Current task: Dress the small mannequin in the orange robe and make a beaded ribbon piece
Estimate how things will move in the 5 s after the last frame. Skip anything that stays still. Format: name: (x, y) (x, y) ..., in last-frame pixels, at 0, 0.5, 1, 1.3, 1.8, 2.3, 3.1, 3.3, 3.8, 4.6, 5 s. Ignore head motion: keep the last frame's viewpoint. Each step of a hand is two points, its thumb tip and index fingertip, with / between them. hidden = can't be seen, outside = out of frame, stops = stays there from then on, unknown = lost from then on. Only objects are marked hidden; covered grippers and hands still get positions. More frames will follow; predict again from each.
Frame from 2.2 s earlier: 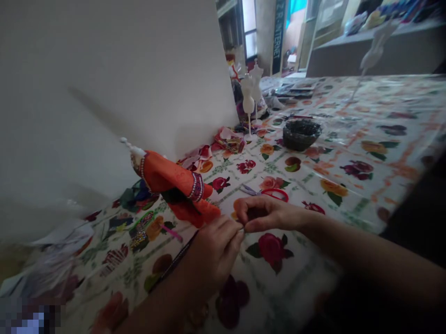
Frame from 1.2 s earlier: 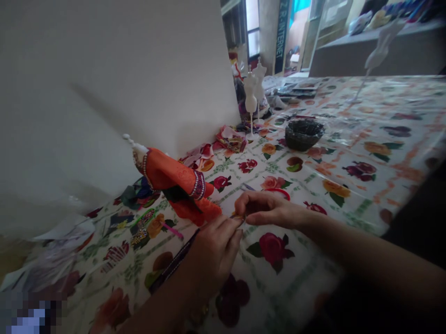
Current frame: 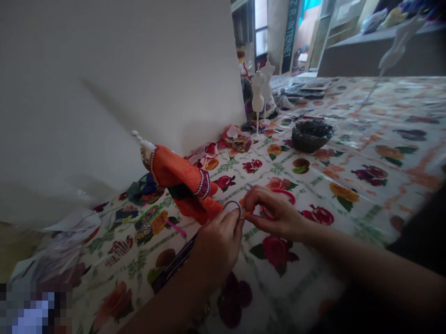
thin roll of white tape: (232, 212) (233, 210) (236, 212) (236, 213) (237, 219) (224, 232) (209, 235) (200, 239) (195, 239) (201, 243) (202, 241)
red-handled scissors: (278, 195) (278, 195) (278, 195) (278, 195) (278, 195) (267, 202) (268, 203) (267, 212) (264, 240) (264, 248) (267, 252)
left hand: (242, 219)/(244, 218) (242, 218)/(243, 220) (245, 220)/(247, 214) (243, 221)/(247, 217) (243, 225)/(245, 214) (232, 235)/(237, 230) (219, 240)/(224, 229) (213, 241)/(217, 228) (208, 239)/(213, 229) (214, 247)/(220, 233) (214, 245)/(221, 232)
right hand: (248, 218)/(252, 215) (247, 220)/(247, 215) (250, 218)/(252, 217) (252, 217)/(253, 217) (250, 214)/(250, 215) (270, 199)/(263, 194) (273, 210)/(265, 194) (277, 220)/(262, 196) (273, 267)/(253, 233) (267, 258)/(248, 238) (272, 271)/(249, 238)

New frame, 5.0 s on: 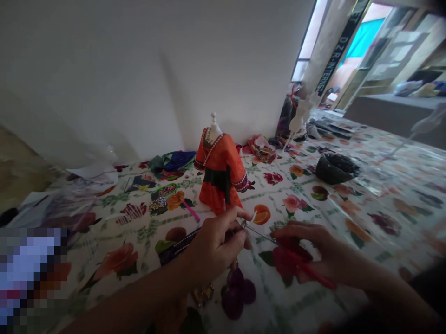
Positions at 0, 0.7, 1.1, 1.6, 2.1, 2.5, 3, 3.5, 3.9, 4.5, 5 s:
small mannequin in orange robe: (219, 172) (219, 172) (219, 172) (219, 172) (219, 172) (219, 172) (219, 172) (219, 172) (219, 172) (219, 172) (221, 182)
thin roll of white tape: (238, 225) (231, 225) (225, 230) (170, 225) (130, 221) (128, 215) (119, 217) (119, 220) stops
red-handled scissors: (291, 254) (291, 212) stops
left hand: (246, 232)/(252, 223) (247, 225)/(249, 220) (246, 233)/(248, 235) (249, 263)/(249, 256) (137, 226)/(134, 234) (128, 214)/(127, 220) (121, 206)/(124, 209) (198, 140)/(205, 135) (201, 131)/(216, 111) (204, 127)/(208, 129) (209, 140)/(209, 142)
right hand: (289, 274)/(272, 238) (298, 224)/(291, 210) (255, 235)/(252, 237) (256, 233)/(254, 242) (254, 231)/(256, 235) (251, 229)/(253, 234) (259, 228)/(255, 232) (261, 229)/(259, 234) (257, 228)/(254, 230) (258, 226)/(257, 229) (254, 225)/(260, 229)

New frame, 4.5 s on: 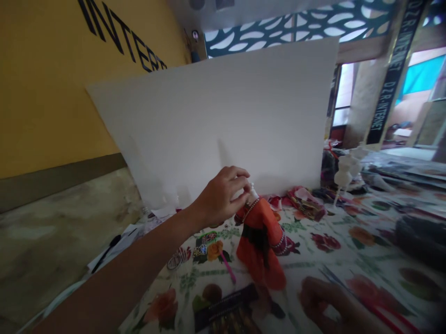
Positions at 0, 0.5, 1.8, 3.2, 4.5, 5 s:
small mannequin in orange robe: (261, 238) (260, 239) (261, 236) (265, 239) (255, 244) (254, 244)
left hand: (247, 193)/(250, 195) (250, 201)/(250, 203) (254, 191)/(258, 194) (253, 200)/(248, 200) (246, 200)/(247, 199) (246, 201)/(246, 200)
right hand: (312, 310)/(311, 315) (305, 306)/(314, 316) (309, 306)/(313, 315) (321, 258)/(323, 262) (261, 220)/(261, 222) (264, 218)/(265, 220)

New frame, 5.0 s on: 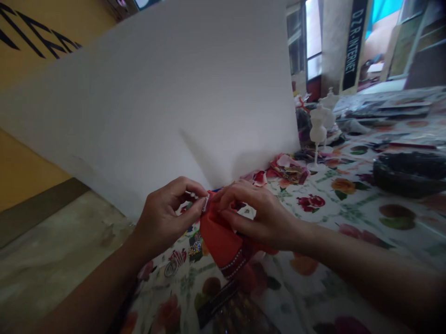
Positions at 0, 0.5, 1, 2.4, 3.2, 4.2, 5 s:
small mannequin in orange robe: (225, 242) (224, 253) (220, 251) (226, 245) (226, 246) (230, 245) (230, 245)
small piece of white tape: hidden hidden hidden (212, 199) (213, 195) (216, 189) hidden
left hand: (205, 199)/(206, 198) (208, 199)/(208, 199) (207, 198)/(209, 200) (209, 208)/(208, 201) (213, 204)/(209, 198) stops
right hand: (226, 214)/(224, 218) (217, 236)/(217, 239) (218, 238)/(214, 236) (212, 200)/(217, 202) (214, 199)/(215, 201) (218, 189)/(222, 192) (217, 192)/(217, 196)

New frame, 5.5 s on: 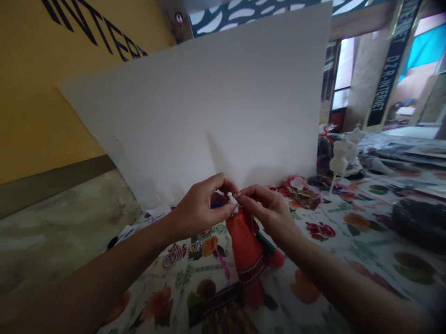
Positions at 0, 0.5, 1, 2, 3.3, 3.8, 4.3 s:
right hand: (239, 196)/(239, 202) (246, 198)/(237, 207) (242, 202)/(237, 203) (243, 201)/(236, 201) (246, 200)/(237, 200) stops

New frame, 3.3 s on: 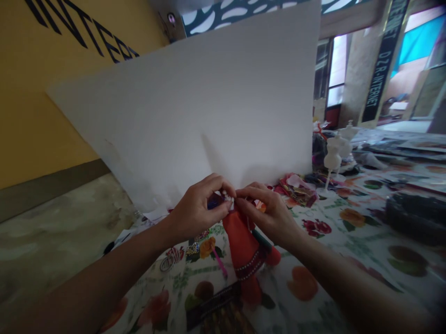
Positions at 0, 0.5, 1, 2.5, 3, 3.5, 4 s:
right hand: (239, 201)/(230, 201) (240, 202)/(233, 197) (240, 201)/(234, 201) (244, 216)/(237, 205) (245, 218)/(238, 209) (247, 215)/(240, 206) (242, 219)/(241, 206)

